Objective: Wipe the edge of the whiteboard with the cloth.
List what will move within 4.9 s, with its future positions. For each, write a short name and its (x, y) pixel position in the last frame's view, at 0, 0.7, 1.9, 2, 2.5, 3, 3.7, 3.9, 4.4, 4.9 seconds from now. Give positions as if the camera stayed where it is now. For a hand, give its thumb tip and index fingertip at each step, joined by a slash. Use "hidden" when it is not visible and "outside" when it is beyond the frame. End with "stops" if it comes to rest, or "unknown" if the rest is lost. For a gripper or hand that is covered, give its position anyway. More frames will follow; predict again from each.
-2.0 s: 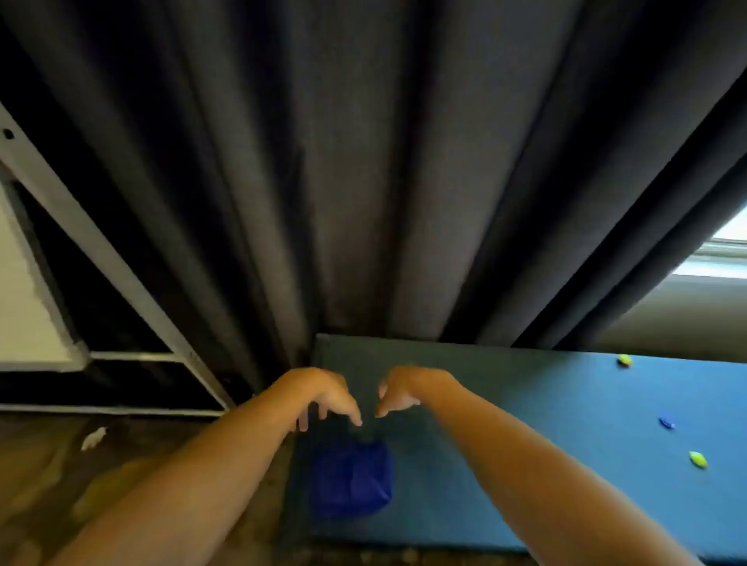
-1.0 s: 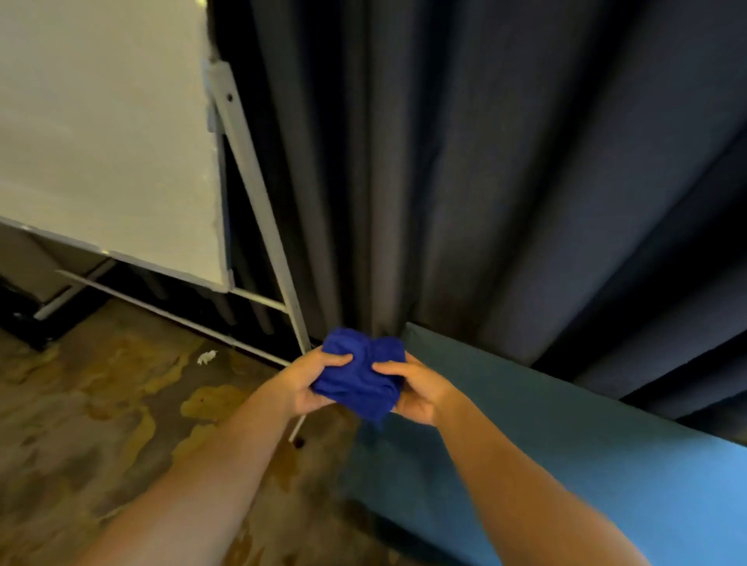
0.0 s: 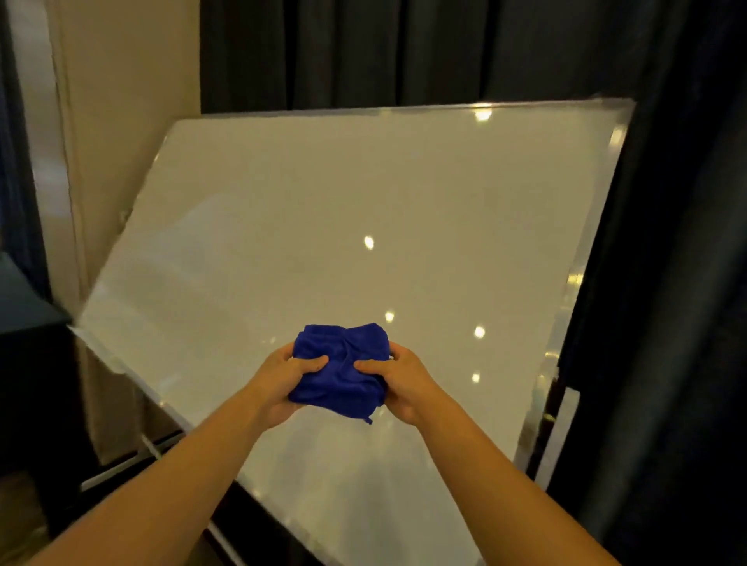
blue cloth: (341, 370) (351, 112) (416, 99) (431, 100) (420, 103) (415, 107) (496, 102) (497, 103) (507, 105) (533, 98)
left hand: (331, 362)/(330, 344) (350, 105)/(349, 100) (374, 101)/(367, 122) (379, 100)/(371, 122) (381, 97)/(372, 121) (382, 99)/(371, 121) (413, 94)/(405, 117) (461, 92)/(453, 107) (486, 90)/(471, 116) (481, 91)/(466, 119)
right hand: (352, 366)/(357, 344) (368, 109)/(364, 90) (405, 121)/(429, 87) (414, 120)/(443, 86) (415, 105)/(421, 104) (408, 105)/(416, 99) (495, 100)/(503, 90) (487, 104)/(493, 95) (495, 115)/(511, 91) (507, 129)/(543, 88)

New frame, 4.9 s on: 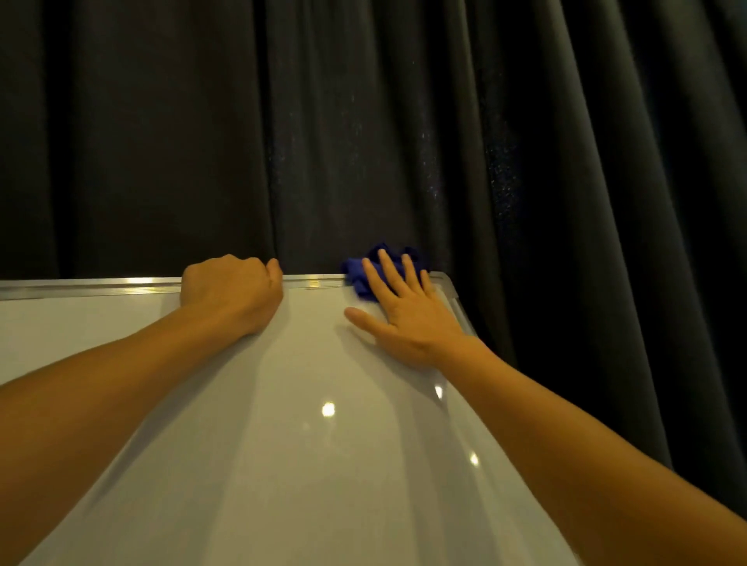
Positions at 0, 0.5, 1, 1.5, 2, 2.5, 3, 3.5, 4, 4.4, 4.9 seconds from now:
blue cloth: (383, 271) (386, 274) (403, 206) (437, 325) (453, 294) (447, 335) (535, 548) outside outside outside outside
left hand: (272, 256)/(250, 295) (272, 257)/(251, 291) (333, 257)/(304, 279) (421, 283)/(412, 267) (434, 291)/(417, 263) (424, 291)/(413, 254) (532, 446)/(521, 413) outside outside outside outside
right hand: (349, 312)/(367, 257) (358, 322)/(382, 272) (437, 188)/(429, 169) (434, 304)/(444, 260) (446, 276)/(459, 252) (414, 316)/(453, 289) (482, 529)/(527, 469) outside outside outside outside

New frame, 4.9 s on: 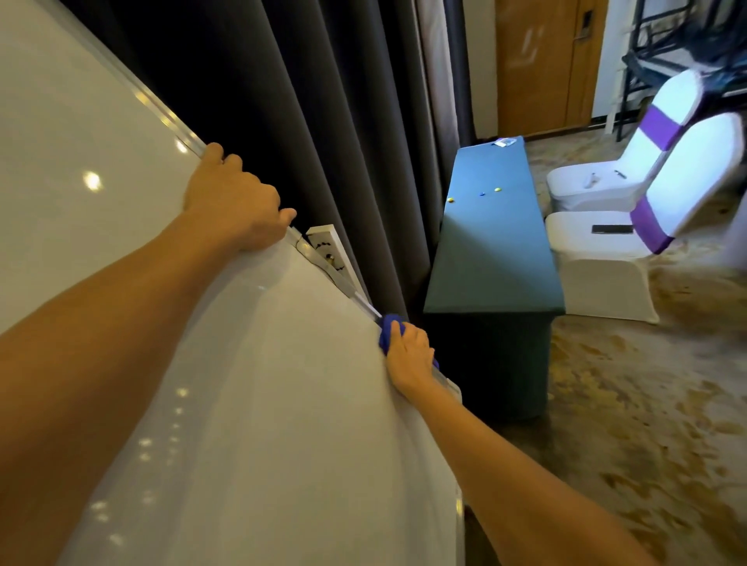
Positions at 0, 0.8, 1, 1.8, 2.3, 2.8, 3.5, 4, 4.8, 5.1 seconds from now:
blue cloth: (394, 336) (448, 378) (439, 382) (463, 481) (476, 558) outside (466, 486) outside outside outside
left hand: (294, 207)/(258, 206) (421, 331)/(420, 320) (436, 343)/(420, 345) outside/(456, 547) outside outside outside unknown
right hand: (393, 325)/(394, 330) (449, 377)/(448, 376) (445, 363)/(438, 372) (456, 457)/(438, 481) (462, 548)/(482, 564) outside (458, 482)/(456, 504) outside outside outside

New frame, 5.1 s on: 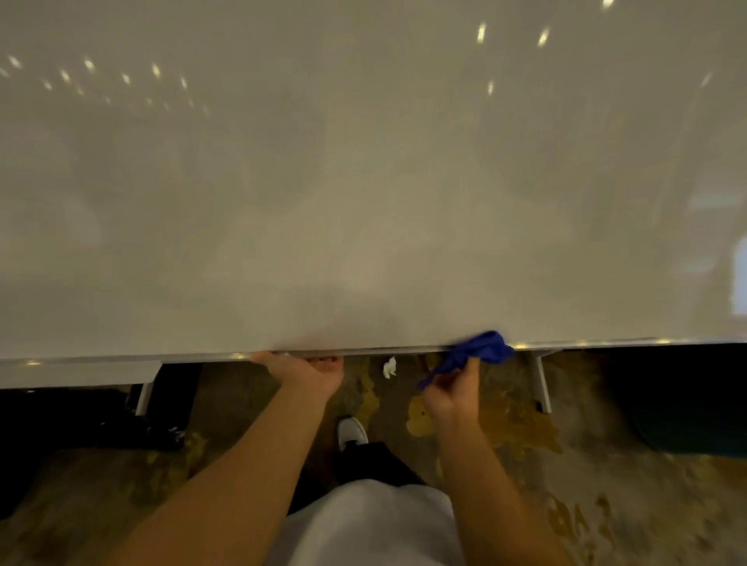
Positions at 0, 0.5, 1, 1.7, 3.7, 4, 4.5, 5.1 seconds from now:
blue cloth: (473, 351) (447, 353) (196, 362) (159, 404) outside outside outside outside
left hand: (259, 344)/(301, 325) (213, 355)/(266, 348) outside/(42, 359) outside outside outside outside outside
right hand: (458, 346)/(445, 340) (440, 345)/(432, 339) (194, 352)/(193, 350) (163, 372)/(170, 393) outside (6, 439)/outside outside outside

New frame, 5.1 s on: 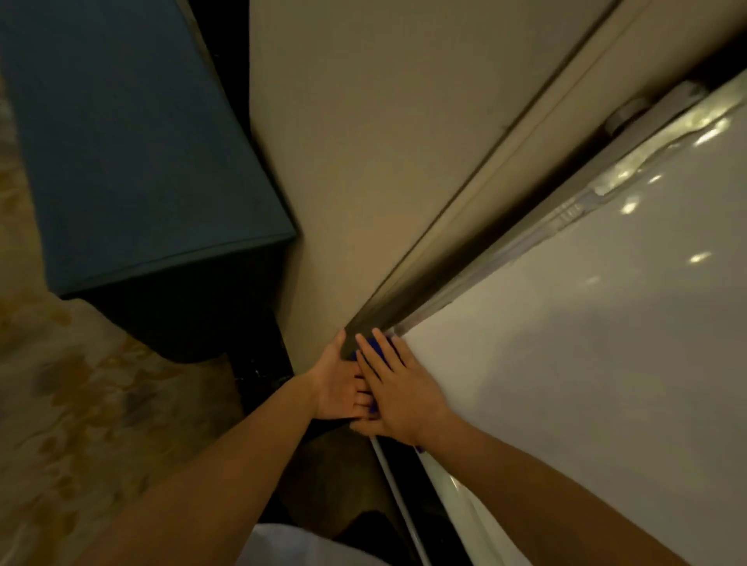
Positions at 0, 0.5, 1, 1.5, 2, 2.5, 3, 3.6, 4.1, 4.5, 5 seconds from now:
blue cloth: (376, 359) (409, 355) (406, 341) (402, 351) (422, 333) (440, 305) (505, 257) (687, 142) outside (736, 121) outside
left hand: (348, 326)/(387, 375) (360, 309)/(395, 322) (373, 316)/(410, 331) (358, 325)/(390, 351) (397, 311)/(404, 334) (379, 328)/(378, 337) (432, 281)/(419, 302) (627, 222)/(655, 172) (698, 148)/outside (625, 206)/(664, 173) (615, 206)/(573, 263)
right hand: (351, 421)/(360, 350) (422, 343)/(408, 310) (383, 367)/(380, 326) (363, 359)/(389, 308) (391, 336)/(417, 292) (421, 307)/(431, 274) (502, 262)/(530, 198) outside outside (673, 142)/outside outside

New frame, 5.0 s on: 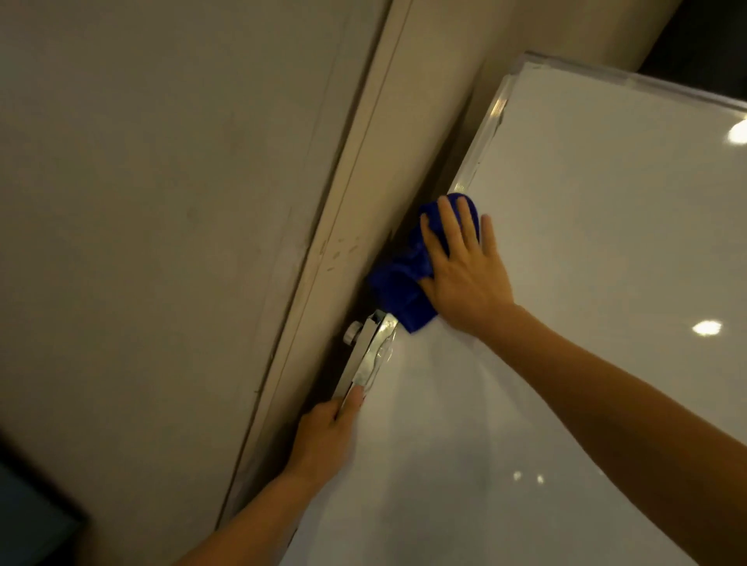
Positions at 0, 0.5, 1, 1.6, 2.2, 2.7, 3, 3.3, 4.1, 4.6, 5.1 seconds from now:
blue cloth: (420, 266) (447, 225) (467, 158) (452, 163) (458, 155) (524, 61) (578, 98) (632, 104) outside outside outside
left hand: (359, 389)/(360, 432) (361, 386)/(350, 436) (437, 250)/(417, 244) (443, 196)/(443, 221) (442, 199)/(444, 226) (502, 65)/(491, 69) (525, 44)/(495, 71) (625, 39)/(608, 55) (737, 66)/(667, 104) outside/(720, 124) outside
right hand: (415, 271)/(432, 219) (440, 226)/(463, 178) (471, 154)/(493, 108) (448, 177)/(448, 151) (463, 162)/(453, 128) (533, 45)/(529, 24) (597, 71)/(596, 69) (641, 73)/(649, 91) outside outside outside

